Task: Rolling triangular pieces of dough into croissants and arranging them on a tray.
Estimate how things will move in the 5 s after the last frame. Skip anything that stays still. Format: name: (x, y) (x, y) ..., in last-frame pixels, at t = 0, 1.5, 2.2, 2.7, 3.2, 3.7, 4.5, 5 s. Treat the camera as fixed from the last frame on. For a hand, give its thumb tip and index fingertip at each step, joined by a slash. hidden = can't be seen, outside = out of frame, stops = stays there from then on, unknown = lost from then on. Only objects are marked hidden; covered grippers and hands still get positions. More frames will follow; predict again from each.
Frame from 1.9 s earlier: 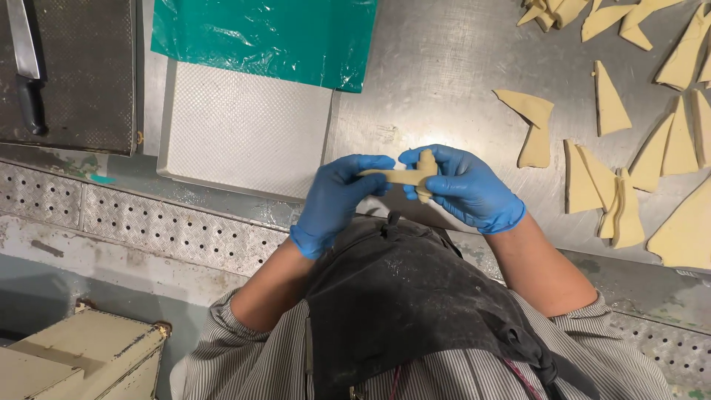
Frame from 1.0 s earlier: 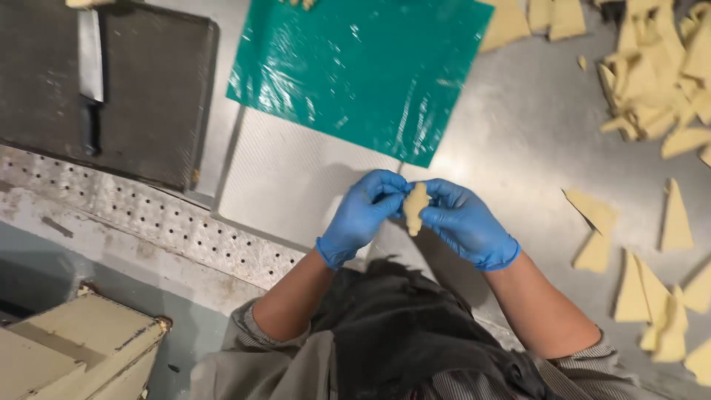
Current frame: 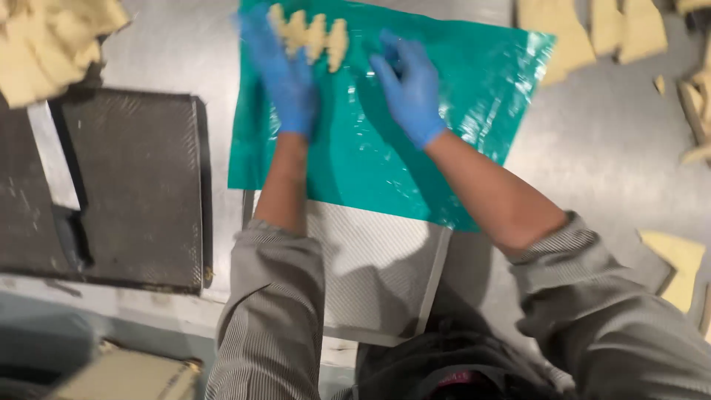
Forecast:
croissant dough piece: (673, 249) (592, 274) (630, 370) (585, 309) (537, 273) (531, 256) (535, 256) (513, 254)
left hand: (310, 50)/(269, 17) outside outside (533, 313)/(531, 284) (513, 315)/(523, 278) (512, 324)/(528, 278) (514, 315)/(525, 277) (476, 273)/(480, 268)
right hand: (379, 67)/(387, 50) (617, 275)/(603, 256) (637, 373)/(632, 342) (630, 329)/(623, 307) (542, 274)/(532, 267) (555, 234)/(538, 229) (605, 243)/(603, 233) (512, 298)/(516, 286)

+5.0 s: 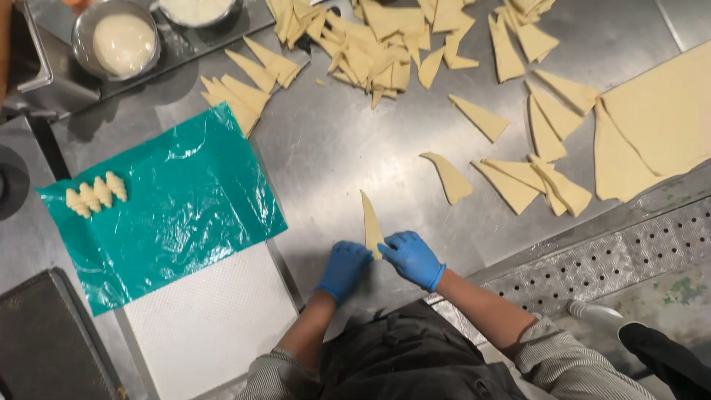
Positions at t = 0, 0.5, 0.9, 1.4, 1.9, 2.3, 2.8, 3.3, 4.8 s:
croissant dough piece: (371, 228) (377, 218) (370, 222) (365, 197) (364, 220) (375, 240) (360, 247) (309, 265) (80, 170)
left hand: (368, 261)/(370, 256) (378, 264)/(378, 238) (370, 254)/(366, 231) (343, 248)/(327, 229) (341, 224)/(346, 213) (326, 244)/(329, 228) (336, 252)/(340, 239) (297, 269)/(305, 259) (94, 186)/(86, 194)
right hand: (387, 259)/(380, 248) (386, 267)/(384, 240) (378, 261)/(375, 234) (364, 223)/(357, 211) (374, 213)/(362, 200) (392, 231)/(375, 213) (372, 249)/(357, 226) (323, 256)/(309, 247) (119, 173)/(116, 158)

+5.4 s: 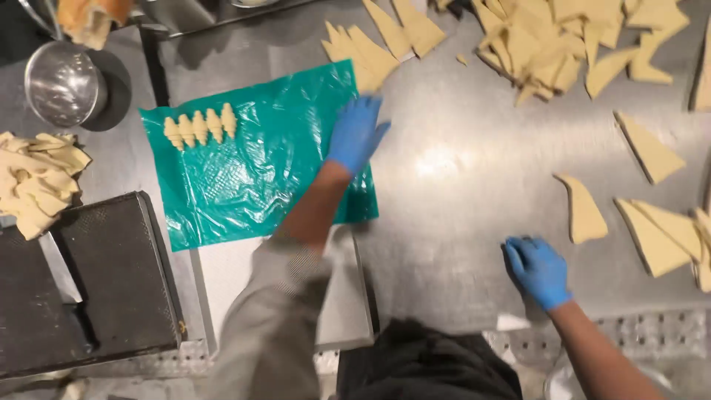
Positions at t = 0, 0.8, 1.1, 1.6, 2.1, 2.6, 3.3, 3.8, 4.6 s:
croissant dough piece: hidden (342, 24) (406, 42) (488, 197) (479, 215) (477, 219) (477, 258) (479, 225) (467, 225)
flat dough triangle: hidden (341, 30) (406, 35) (483, 184) (565, 187) (598, 176) stops
left hand: (379, 124)/(369, 99) (337, 3)/(341, 8) (392, 18)/(402, 15) (492, 214)/(485, 177) (462, 216)/(475, 206) (466, 248)/(465, 220) (482, 271)/(475, 241) (467, 263)/(460, 250) (489, 293)/(486, 253)
right hand: (505, 245)/(508, 244) (503, 221)/(509, 224) (540, 204)/(538, 195) (503, 228)/(498, 208) (608, 197)/(590, 196) (490, 207)/(471, 206) (486, 263)/(473, 258) (488, 232)/(479, 225) (461, 209)/(455, 207)

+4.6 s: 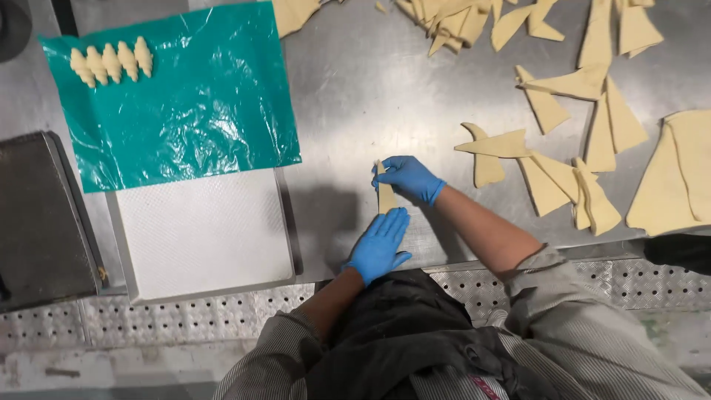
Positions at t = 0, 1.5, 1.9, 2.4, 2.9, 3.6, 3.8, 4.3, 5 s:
croissant dough piece: (386, 193) (376, 187) (378, 178) (376, 182) (367, 204) (385, 241) (391, 241) (393, 238) (379, 230)
left hand: (408, 256)/(403, 218) (379, 233)/(378, 223) (383, 236)/(384, 209) (362, 224)/(345, 196) (355, 214)/(344, 194) (352, 244)/(360, 228) (351, 240)/(359, 223) (356, 232)/(362, 217) (355, 225)/(362, 213)
right hand: (378, 178)/(375, 177) (399, 233)/(390, 220) (390, 240)/(391, 210) (379, 236)/(373, 207) (378, 199)/(369, 185) (410, 233)/(388, 207) (408, 234)/(388, 208) (410, 230)/(389, 208) (392, 224)/(375, 203)

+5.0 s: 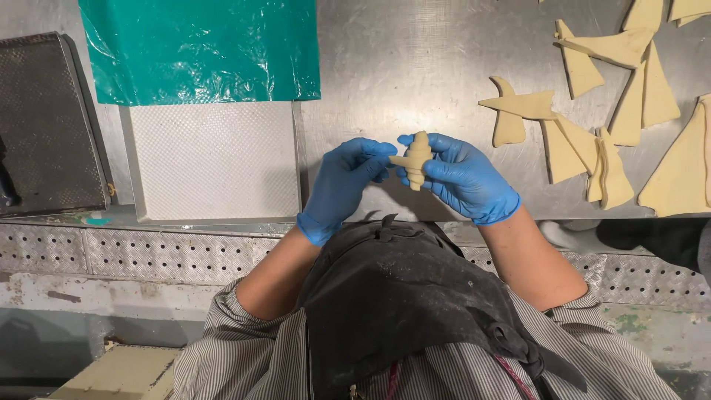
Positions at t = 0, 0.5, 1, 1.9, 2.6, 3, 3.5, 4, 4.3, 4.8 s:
croissant dough piece: (417, 160) (361, 101) outside outside outside outside outside outside outside hidden
croissant dough piece: hidden hidden hidden outside outside (450, 119) (498, 92) (447, 165) (429, 189) (426, 155)
folded dough triangle: hidden hidden hidden outside outside (452, 87) (424, 40) (407, 44) stops
left hand: (384, 159)/(393, 149) (338, 128)/(333, 110) outside outside outside (446, 64)/(459, 73) (424, 22)/(420, 2) (442, 190)/(456, 184) (438, 191)/(452, 189) (390, 168)/(381, 154)
right hand: (424, 163)/(405, 143) (387, 117)/(373, 100) outside (396, 99)/(393, 91) (486, 150)/(485, 139) (451, 95)/(466, 71) (499, 100)/(512, 71) (493, 118)/(480, 110) (477, 118)/(470, 136) (423, 150)/(412, 143)

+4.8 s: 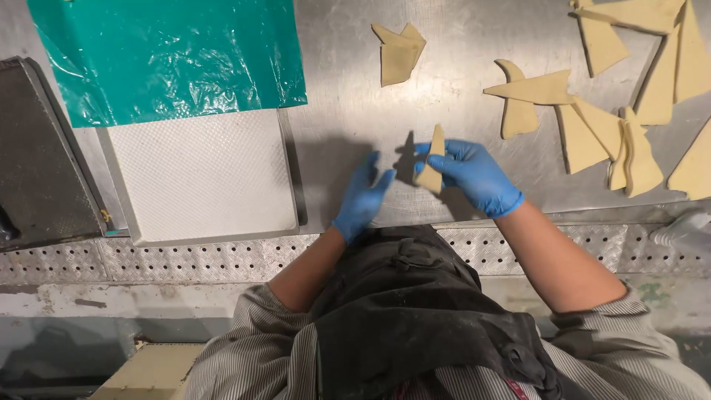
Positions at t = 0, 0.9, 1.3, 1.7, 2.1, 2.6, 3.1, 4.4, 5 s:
croissant dough piece: (432, 163) (408, 150) (411, 165) (411, 156) (409, 150) (410, 149) (406, 169) (397, 195) (394, 186)
left hand: (396, 176)/(386, 160) (418, 226)/(422, 191) (400, 210)/(400, 207) (398, 215)/(408, 200) (401, 216)/(407, 187) (383, 197)/(374, 166) (392, 182)/(393, 163) (357, 201)/(365, 185) (360, 194)/(370, 179)

